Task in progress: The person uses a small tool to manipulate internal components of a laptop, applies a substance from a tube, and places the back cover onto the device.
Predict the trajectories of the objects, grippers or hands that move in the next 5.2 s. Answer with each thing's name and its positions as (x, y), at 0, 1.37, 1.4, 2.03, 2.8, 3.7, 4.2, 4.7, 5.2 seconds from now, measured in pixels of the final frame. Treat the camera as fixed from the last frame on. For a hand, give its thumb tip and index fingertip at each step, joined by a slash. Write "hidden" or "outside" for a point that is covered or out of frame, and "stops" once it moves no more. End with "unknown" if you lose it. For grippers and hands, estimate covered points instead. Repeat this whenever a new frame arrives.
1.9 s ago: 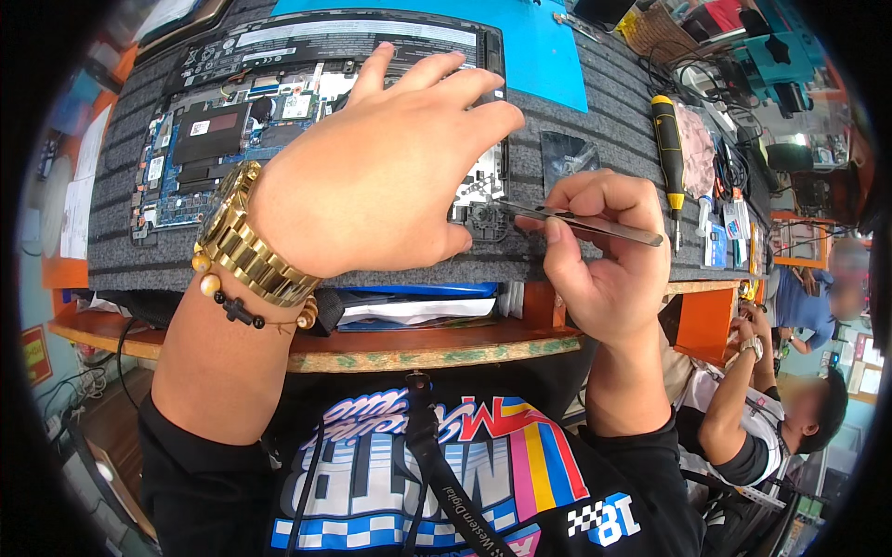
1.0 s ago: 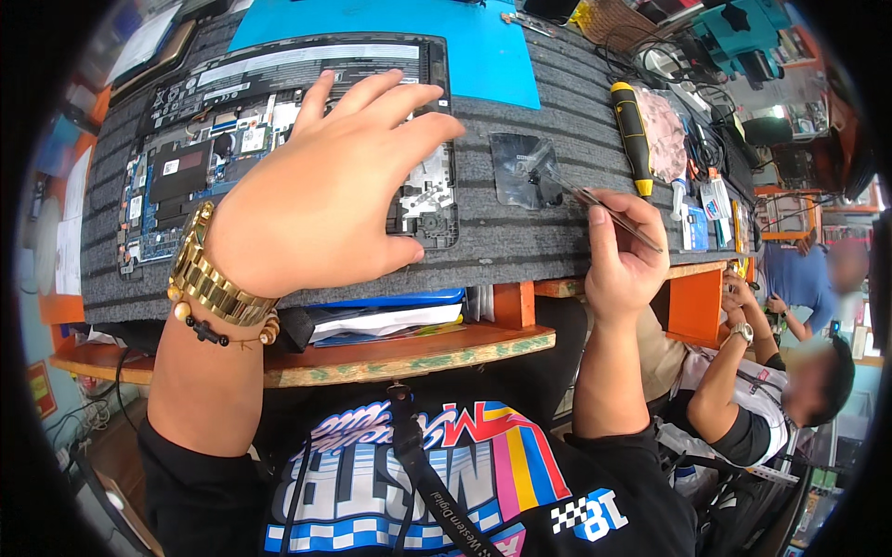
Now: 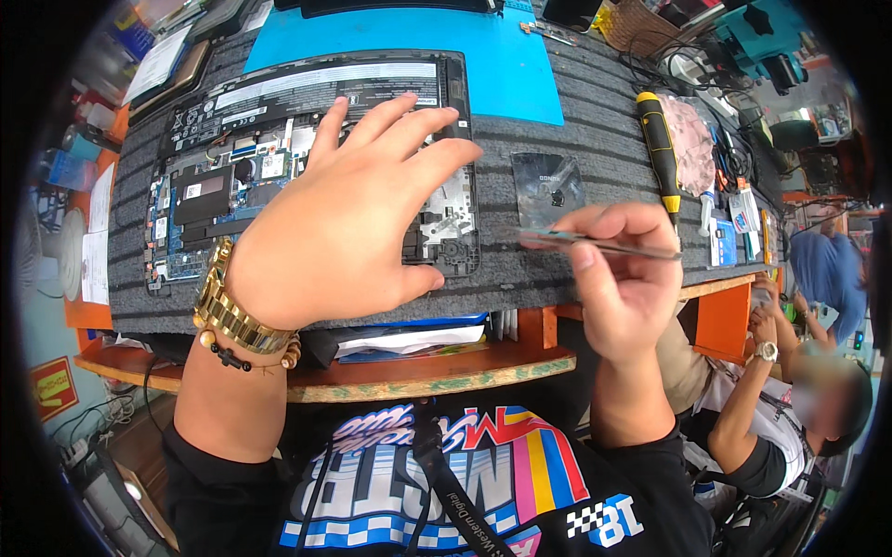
metal tweezers: (599, 244) (551, 266) (552, 266) (595, 256) (727, 207) (711, 214) (715, 207) (710, 198) (731, 233)
pink cloth: (690, 145) (690, 145) (690, 145) (690, 145) (690, 145) (704, 156) (706, 160) (702, 159) (691, 173)
right hand: (572, 249)/(593, 224) (526, 265)/(542, 249) (526, 265)/(542, 249) (571, 260)/(595, 241) (718, 195)/(722, 190) (707, 193)/(710, 185) (714, 198)/(713, 188) (712, 203)/(715, 190) (734, 222)/(732, 209)

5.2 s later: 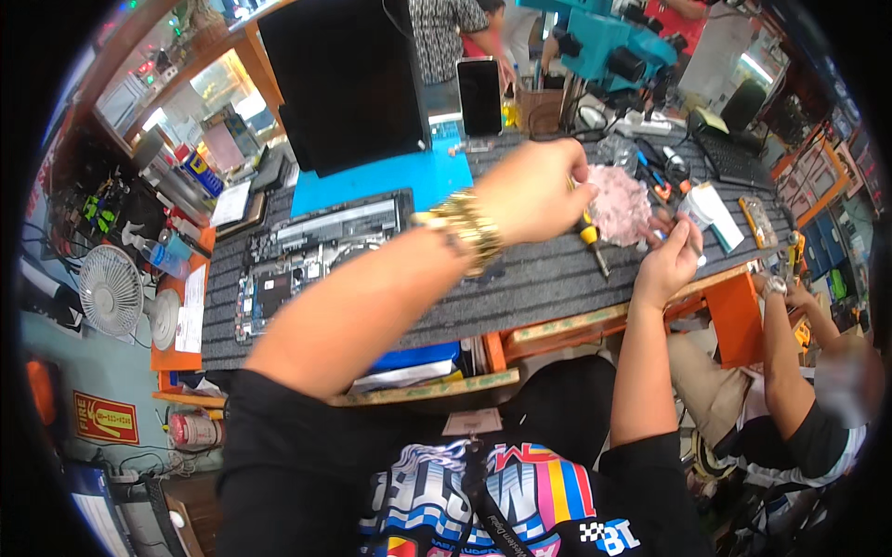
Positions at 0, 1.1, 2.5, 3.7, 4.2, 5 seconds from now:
metal tweezers: (680, 233) (486, 205) (476, 214) (491, 203) (474, 201) (468, 205)
left hand: (583, 188)/(567, 181) (364, 263)/(361, 254) (382, 265)/(377, 256) (379, 262)/(375, 256) (432, 250)/(425, 234) (417, 241)/(410, 242)
right hand: (676, 222)/(673, 211) (477, 212)/(473, 202) (465, 228)/(461, 217) (480, 214)/(478, 204) (472, 205)/(466, 196) (463, 211)/(460, 195)

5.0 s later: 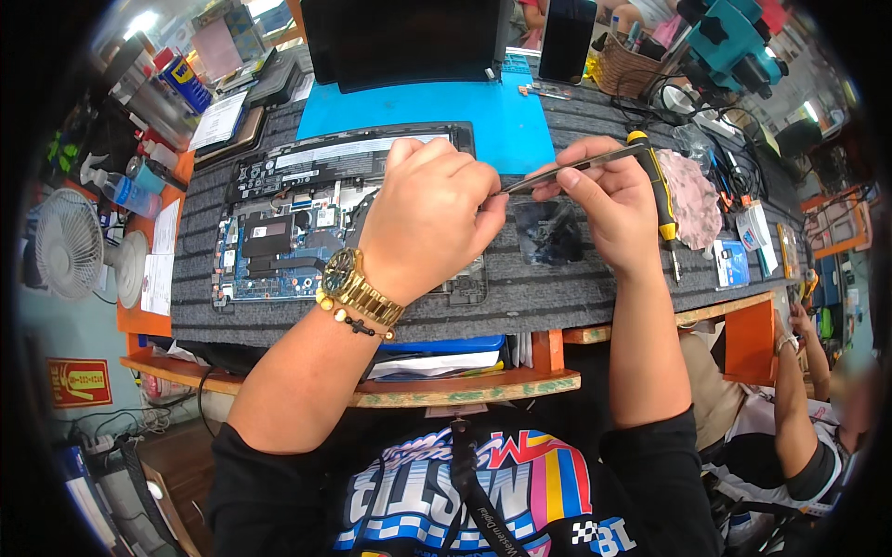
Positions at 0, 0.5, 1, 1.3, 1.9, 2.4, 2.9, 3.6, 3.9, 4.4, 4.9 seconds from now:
metal tweezers: (569, 168) (570, 171) (568, 171) (572, 171) (557, 251) (537, 259) stops
left hand: (493, 198)/(487, 198) (492, 200)/(487, 201) (490, 201)/(487, 199) (475, 199)/(473, 188) (448, 254)/(442, 231) (446, 247)/(442, 228) (446, 246)/(442, 227) (446, 244)/(439, 226) stops
right hand: (561, 175)/(559, 153) (556, 180)/(554, 158) (553, 182)/(552, 159) (554, 180)/(553, 158) (536, 261)/(529, 247) (520, 271)/(514, 263) (512, 272)/(513, 260) stops

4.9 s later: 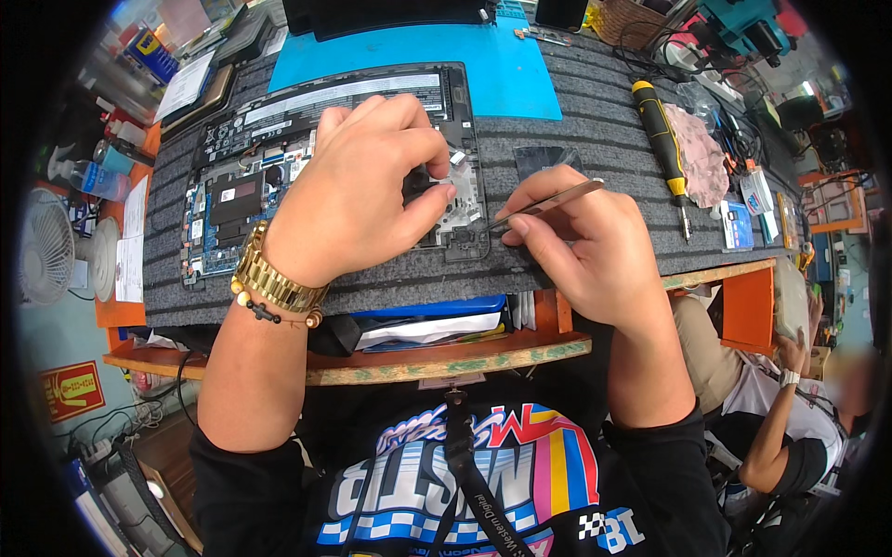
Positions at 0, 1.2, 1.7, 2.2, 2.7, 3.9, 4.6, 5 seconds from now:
right hand: (514, 222)/(521, 208) (521, 220)/(524, 215) (524, 224)/(519, 218) (527, 224)/(519, 218) (526, 221)/(518, 216) (527, 220)/(520, 217) (527, 224)/(516, 217) (534, 216)/(525, 204)

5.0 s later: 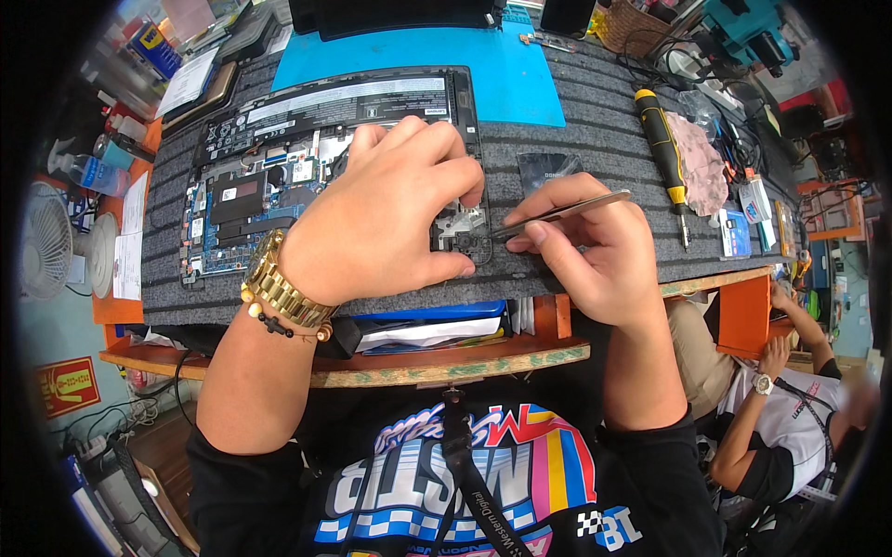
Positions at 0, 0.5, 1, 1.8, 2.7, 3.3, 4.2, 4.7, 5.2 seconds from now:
metal tweezers: (559, 213) (566, 217) (566, 217) (573, 223) (547, 216) (543, 204) (566, 209) (570, 221) (570, 234)
left hand: (454, 262)/(461, 207) (456, 267)/(471, 236) (458, 264)/(470, 238) (457, 264)/(472, 235) (449, 271)/(464, 243) (448, 265)/(464, 237) (456, 266)/(466, 239) (461, 265)/(466, 234) (456, 271)/(459, 237)

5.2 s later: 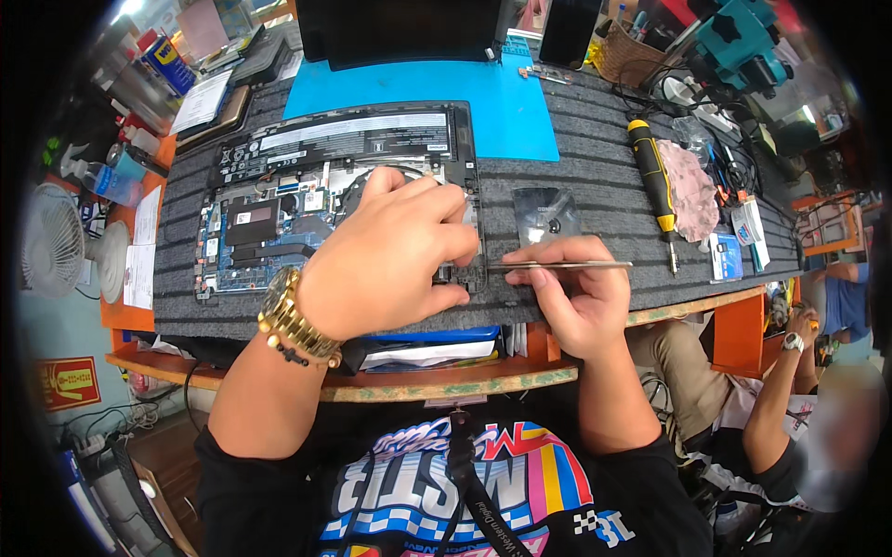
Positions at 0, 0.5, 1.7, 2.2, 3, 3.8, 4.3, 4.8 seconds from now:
metal tweezers: (559, 266) (570, 278) (576, 271) (610, 248) (619, 110) (628, 111) (601, 105) (622, 113)
left hand: (454, 298)/(456, 269) (443, 313)/(436, 285) (447, 310)/(472, 282) (460, 304)/(471, 270) (466, 265)/(454, 248) unknown
right hand: (532, 269)/(533, 252) (540, 278)/(552, 259) (548, 276)/(556, 259) (590, 247)/(606, 231) (594, 102)/(595, 99) (608, 101)/(611, 99) (584, 102)/(585, 97) (595, 105)/(593, 104)

